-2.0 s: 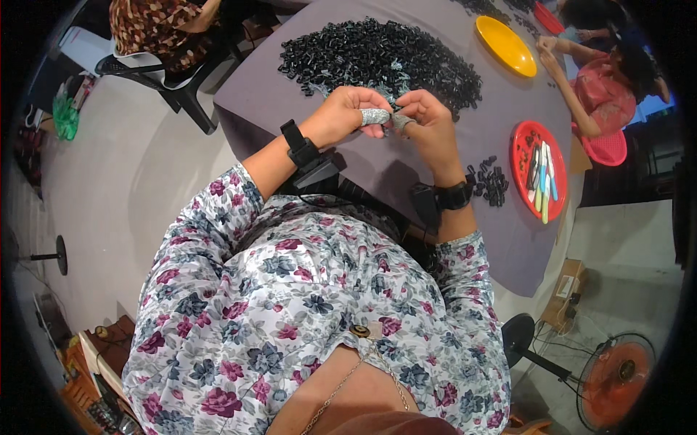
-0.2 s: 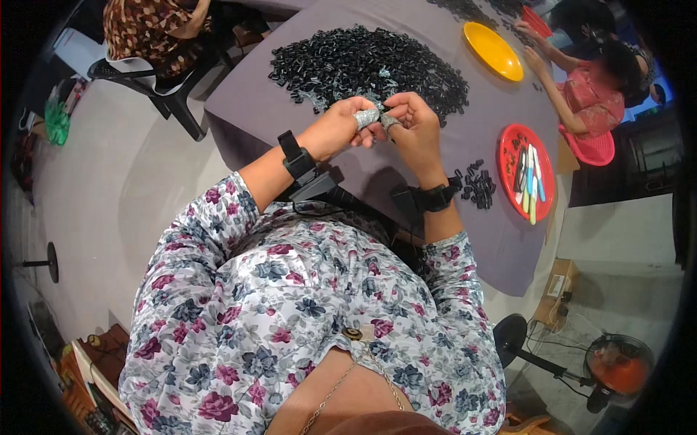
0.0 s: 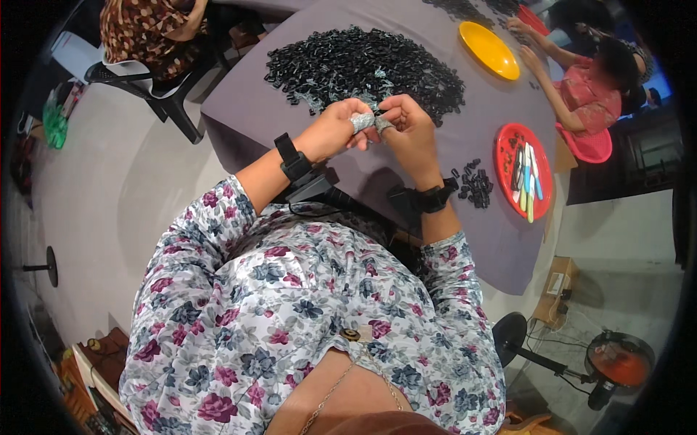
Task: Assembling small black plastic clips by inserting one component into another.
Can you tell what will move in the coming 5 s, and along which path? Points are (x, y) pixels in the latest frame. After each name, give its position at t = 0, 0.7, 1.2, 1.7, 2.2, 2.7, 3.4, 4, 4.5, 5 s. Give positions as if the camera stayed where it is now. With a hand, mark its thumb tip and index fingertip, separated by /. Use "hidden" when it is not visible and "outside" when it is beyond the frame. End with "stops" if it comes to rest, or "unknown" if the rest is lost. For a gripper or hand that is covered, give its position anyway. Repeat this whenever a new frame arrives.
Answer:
small black plastic clip piece: (377, 111) (378, 115) (373, 122) (359, 124) (368, 126) (377, 127) (376, 123) (377, 129) stops
left hand: (372, 115)/(372, 122) (370, 119)/(374, 122) (368, 122)/(370, 126) (350, 118)/(354, 122) (358, 122)/(361, 126) (367, 120)/(370, 123) (366, 118)/(368, 121) (370, 124)/(371, 126) stops
right hand: (383, 122)/(382, 106) (382, 124)/(383, 114) (381, 131)/(378, 119) (404, 138)/(400, 128) (396, 140)/(389, 127) (392, 129)/(388, 120) (392, 123)/(392, 115) (388, 133)/(377, 120) (387, 137)/(378, 123) (386, 141)/(380, 132)

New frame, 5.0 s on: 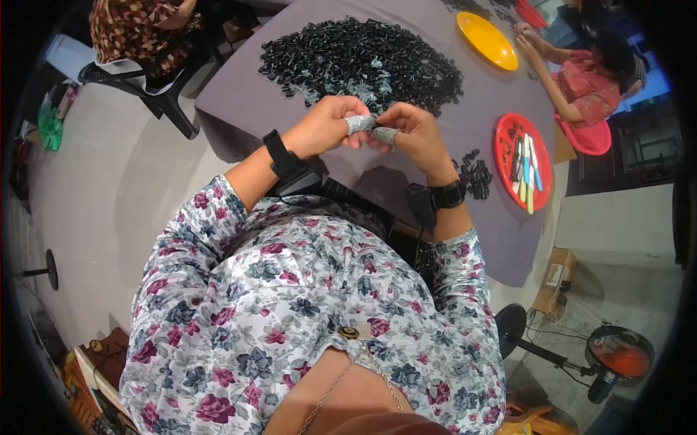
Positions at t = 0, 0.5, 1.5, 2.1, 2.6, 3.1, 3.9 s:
left hand: (369, 119)/(370, 122) (364, 120)/(372, 124) (349, 154)/(359, 160) (354, 168)/(361, 176) (380, 120)/(386, 116) (358, 114)/(373, 108) (412, 148)/(431, 143)
right hand: (384, 132)/(378, 122) (381, 143)/(365, 121) (369, 161)/(373, 151) (366, 180)/(373, 168) (460, 156)/(465, 148) (410, 110)/(401, 103) (464, 153)/(461, 144)

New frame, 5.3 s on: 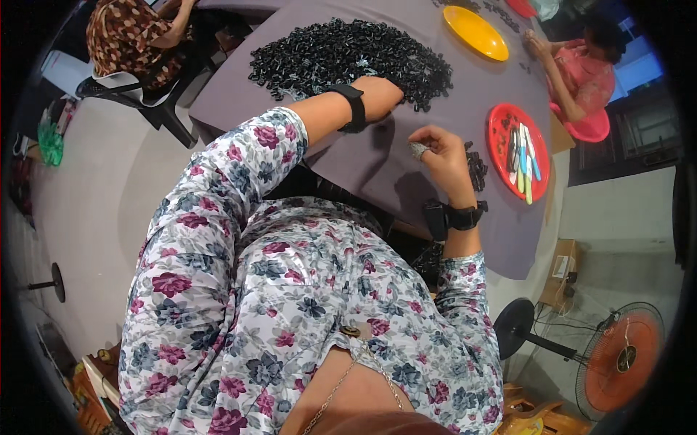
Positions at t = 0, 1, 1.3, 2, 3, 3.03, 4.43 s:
small black plastic clip piece: hidden (391, 120) (382, 138) (377, 155) (369, 124) (369, 124) (377, 148)
small black plastic clip piece: hidden (384, 131) (384, 131) (384, 131) (389, 133) (387, 132) (380, 150)
left hand: (382, 111)/(386, 105) (374, 121)/(390, 120) (371, 140)/(383, 137) (364, 155)/(377, 152) (357, 125)/(365, 123) (357, 126)/(365, 124) (366, 146)/(377, 136)
right hand: (417, 149)/(412, 140) (415, 145)/(410, 136) (398, 146)/(394, 133) (383, 159)/(381, 140) (394, 138)/(390, 131) (393, 137)/(388, 129) (372, 158)/(368, 141)

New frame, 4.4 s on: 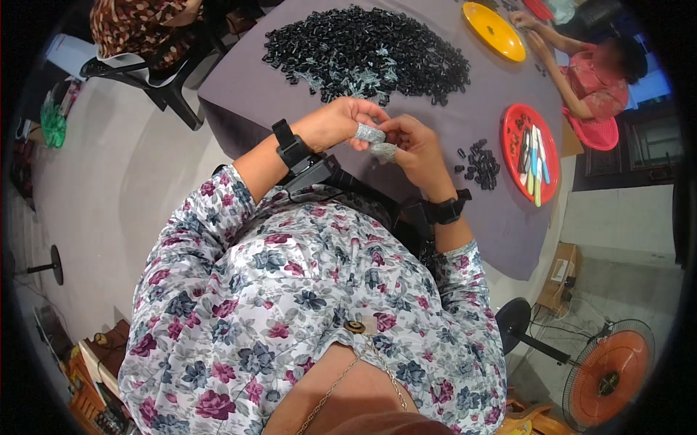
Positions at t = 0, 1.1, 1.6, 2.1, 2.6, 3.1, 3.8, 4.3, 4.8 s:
left hand: (376, 135)/(388, 125) (391, 153)/(413, 141) (393, 161)/(411, 149) (367, 97)/(379, 91) (357, 101)/(371, 98) (368, 104)/(379, 101) (377, 104)/(399, 99) (397, 111)/(406, 110) (392, 117)/(398, 117)
right hand: (382, 147)/(378, 130) (389, 163)/(406, 156) (390, 171)/(402, 163) (466, 159)/(472, 148) (407, 106)/(397, 97) (425, 119)/(416, 110) (437, 110)/(433, 103) (437, 132)/(432, 122) (412, 130)/(413, 117)

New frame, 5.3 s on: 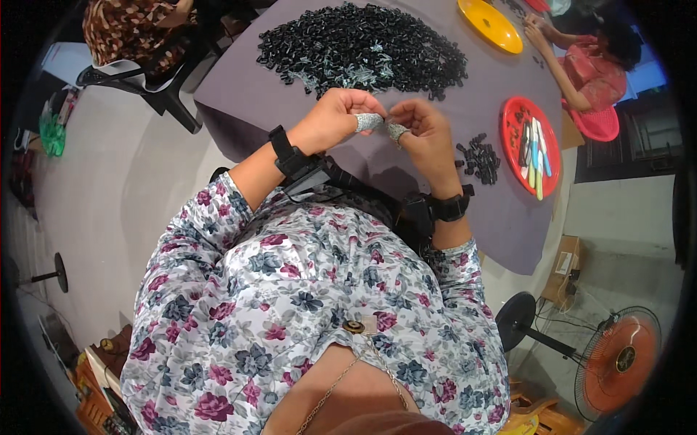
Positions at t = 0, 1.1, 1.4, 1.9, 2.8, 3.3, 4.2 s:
small black plastic clip piece: (384, 120) (357, 108) (357, 108) (374, 108) (374, 100) (376, 122) (375, 130)
small black plastic clip piece: hidden hidden hidden (384, 110) (387, 100) (379, 123) (378, 132)
left hand: (374, 121)/(384, 116) (345, 105)/(353, 102) (346, 105)/(354, 101) (364, 109)/(372, 105) (364, 103)/(373, 98) (363, 121)/(378, 109) (364, 126)/(382, 111)
right hand: (391, 128)/(390, 115) (406, 100)/(400, 92) (402, 101)/(400, 96) (392, 115)/(384, 107) (393, 105)/(389, 96) (385, 126)/(379, 117) (381, 141)/(372, 120)

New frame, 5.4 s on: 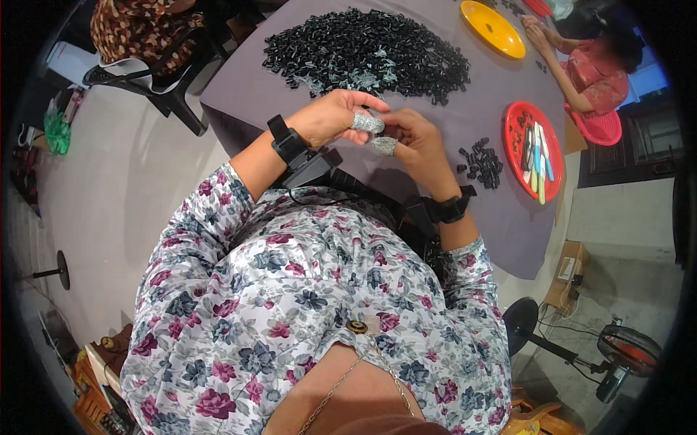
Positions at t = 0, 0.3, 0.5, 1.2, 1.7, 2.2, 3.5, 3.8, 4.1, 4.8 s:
left hand: (371, 122)/(386, 109) (371, 140)/(386, 121) (371, 155)/(393, 135) (380, 159)/(404, 138) (392, 162)/(412, 140) (390, 158)/(408, 138) (353, 106)/(362, 101) (351, 105)/(356, 99) (355, 110)/(367, 105) (356, 103)/(360, 101)
right hand: (381, 141)/(377, 120) (384, 150)/(384, 136) (376, 165)/(385, 153) (378, 169)/(393, 158) (389, 174)/(402, 164) (385, 168)/(401, 158) (397, 106)/(394, 97) (400, 107)/(396, 100) (399, 111)/(399, 104) (415, 121)/(409, 117)

